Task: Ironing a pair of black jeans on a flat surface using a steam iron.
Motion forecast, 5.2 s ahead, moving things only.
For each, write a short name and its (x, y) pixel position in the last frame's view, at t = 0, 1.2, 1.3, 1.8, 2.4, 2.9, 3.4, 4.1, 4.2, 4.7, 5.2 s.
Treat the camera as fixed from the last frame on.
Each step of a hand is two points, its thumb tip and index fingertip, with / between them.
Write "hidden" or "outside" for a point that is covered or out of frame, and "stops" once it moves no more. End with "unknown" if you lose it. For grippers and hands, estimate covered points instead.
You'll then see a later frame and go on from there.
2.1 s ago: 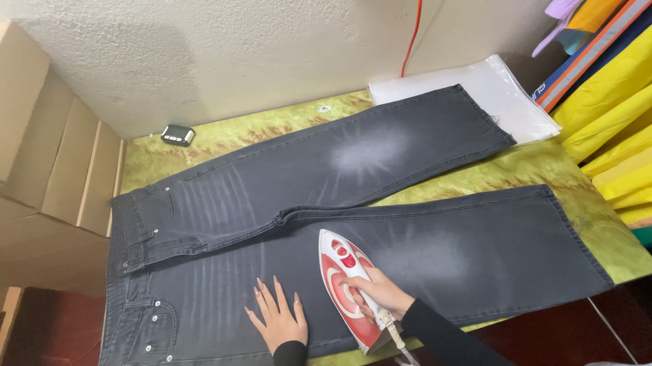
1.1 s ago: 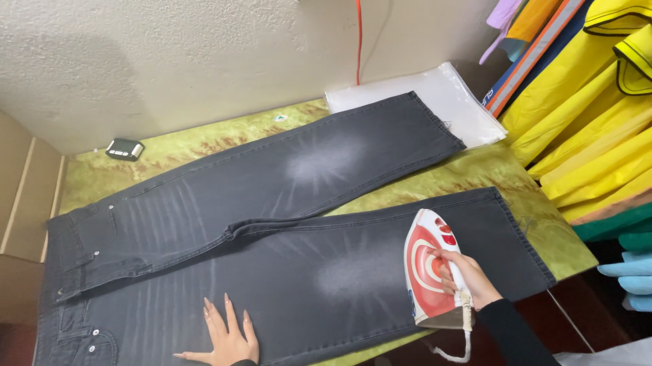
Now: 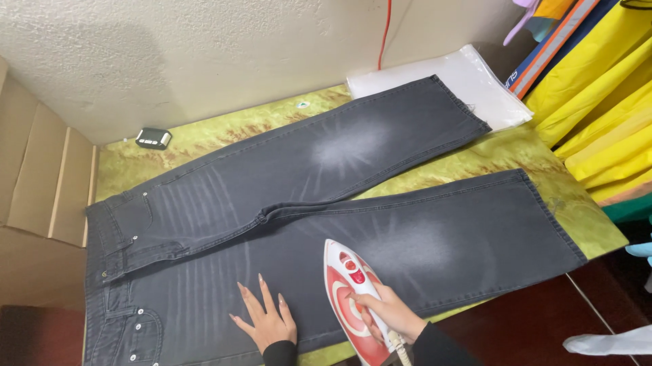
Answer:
red and white steam iron: (360, 300) (358, 290) (333, 291) (334, 271) (448, 254) (509, 231) (503, 233) (523, 226) (522, 225) (480, 254) (520, 239)
left hand: (280, 299)/(259, 280) (275, 300)/(257, 280) (275, 300)/(257, 281) (282, 294)/(258, 279) (386, 266)/(371, 243) (391, 261)/(380, 238) stops
right hand: (352, 296)/(357, 301) (349, 285)/(361, 291) (324, 288)/(338, 294) (321, 263)/(334, 268) (449, 242)/(432, 242) (513, 209)/(503, 213) (511, 209)/(502, 210) (536, 200)/(524, 205) (534, 198)/(521, 203) (488, 231)/(475, 226) (539, 215)/(531, 219)

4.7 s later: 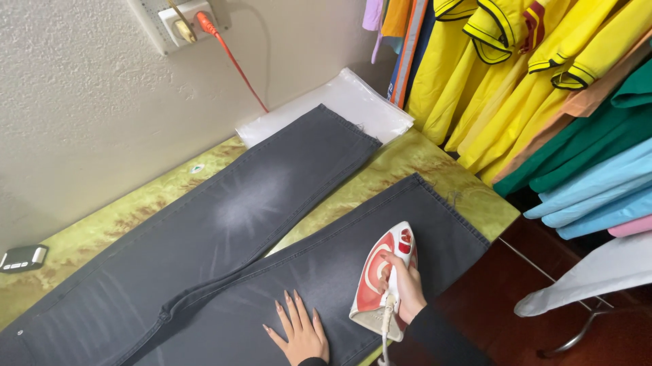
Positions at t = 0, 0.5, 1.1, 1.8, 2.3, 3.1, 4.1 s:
red and white steam iron: (386, 281) (423, 248) (387, 288) (423, 261) (338, 313) outside (336, 317)
left hand: (314, 313)/(295, 294) (315, 313)/(295, 293) (306, 313)/(290, 295) (309, 310)/(290, 294) (265, 343)/(249, 321) outside (273, 358)/(251, 343)
right hand: (385, 257)/(377, 252) (431, 220)/(427, 226) (390, 259)/(388, 269) (435, 234)/(433, 243) (331, 286)/(333, 298) outside (342, 321)/(346, 325)

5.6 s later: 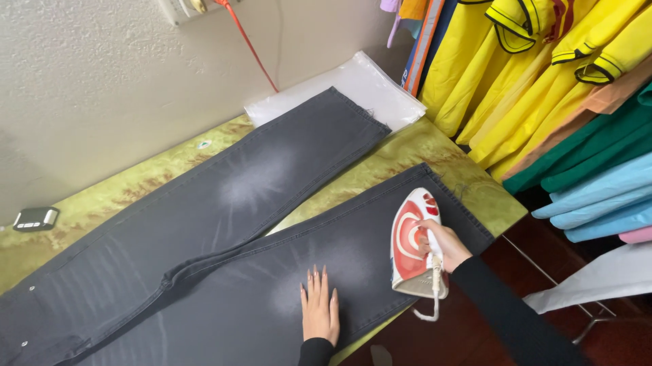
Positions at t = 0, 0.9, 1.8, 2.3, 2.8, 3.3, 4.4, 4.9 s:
red and white steam iron: (419, 244) (323, 315) (455, 235) (455, 235) (452, 222) (406, 255) outside outside
left hand: (333, 294)/(324, 270) (294, 319)/(278, 296) (362, 294)/(340, 270) (363, 293)/(343, 269) (358, 293)/(340, 270) (269, 327)/(249, 310) outside outside
right hand: (417, 223)/(420, 229) (314, 309)/(327, 316) (456, 222)/(463, 235) (453, 222)/(470, 233) (451, 206)/(459, 216) (400, 242)/(413, 252) outside outside

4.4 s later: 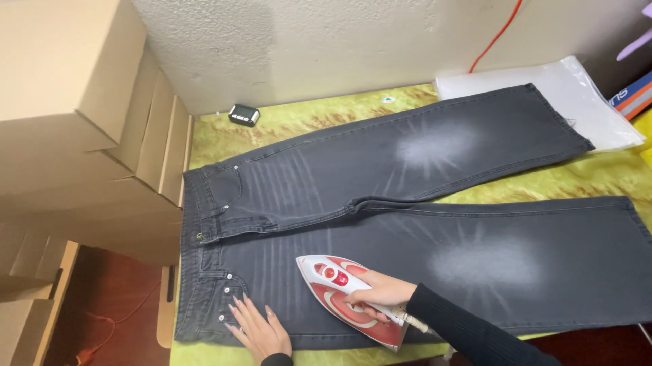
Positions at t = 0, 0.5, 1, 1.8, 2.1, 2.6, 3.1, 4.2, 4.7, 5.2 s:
red and white steam iron: (354, 299) (271, 278) (275, 284) (335, 299) (357, 281) (443, 274) (545, 273) (611, 270) (578, 279) (630, 282)
left hand: (267, 311)/(243, 298) (256, 317)/(227, 309) (253, 318)/(225, 309) (267, 309)/(237, 299) (319, 289)/(295, 271) (394, 277)/(378, 253) (454, 274)/(442, 247) (483, 271)/(481, 243) (470, 272)/(477, 248) (472, 272)/(476, 246)
right hand: (344, 301)/(359, 300) (260, 276)/(271, 277) (264, 285)/(278, 285) (330, 310)/(343, 308) (339, 279)/(353, 281) (430, 265)/(444, 278) (545, 260)/(547, 274) (626, 247)/(624, 259) (586, 255)/(591, 279) outside/(651, 265)

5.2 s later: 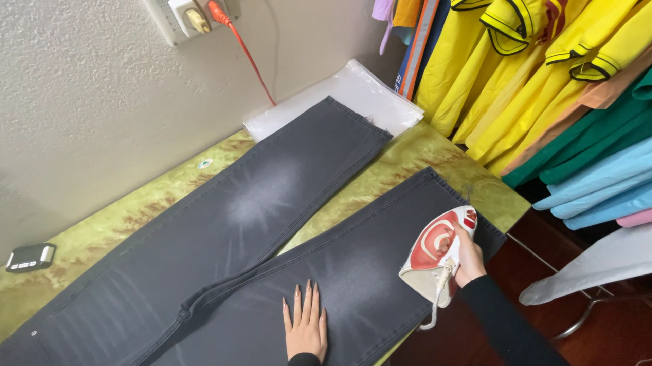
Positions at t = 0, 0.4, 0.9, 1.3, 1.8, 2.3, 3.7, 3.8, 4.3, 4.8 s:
red and white steam iron: (440, 252) (416, 271) (400, 285) (440, 256) (407, 276) (325, 329) outside outside outside outside
left hand: (324, 312)/(316, 286) (314, 317)/(304, 295) (302, 323)/(286, 299) (303, 320)/(287, 298) (298, 323)/(286, 301) (260, 359)/(240, 338) outside outside outside outside
right hand: (452, 223)/(447, 231) (426, 242)/(423, 249) (417, 254)/(408, 265) (467, 225)/(455, 238) (418, 247)/(415, 256) (315, 319)/(327, 328) outside outside outside outside

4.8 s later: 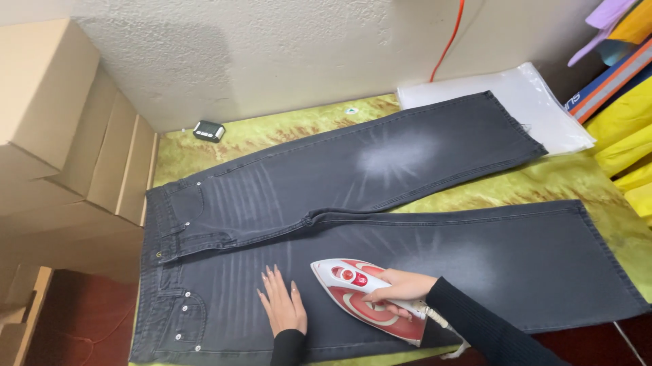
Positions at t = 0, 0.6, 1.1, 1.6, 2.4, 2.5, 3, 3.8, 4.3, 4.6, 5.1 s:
red and white steam iron: (372, 298) (458, 280) (419, 285) (353, 276) (346, 246) (344, 240) (328, 225) (348, 244) (300, 259) (307, 255) (355, 250)
left hand: (292, 287)/(274, 270) (332, 289)/(315, 270) (329, 291)/(316, 269) (282, 276)/(270, 255) (305, 226)/(289, 222) (305, 224)/(288, 223) (273, 217)/(271, 216) (271, 273)/(252, 256) (262, 300)/(235, 288) stops
right hand: (363, 301)/(380, 302) (451, 270)/(466, 281) (412, 280)/(428, 286) (346, 271)/(360, 283) (346, 267)/(356, 257) (346, 265)/(357, 255) (324, 238)/(337, 232) (338, 245)/(353, 244) (285, 266)/(301, 259) (294, 255)/(311, 252) (344, 245)/(362, 245)

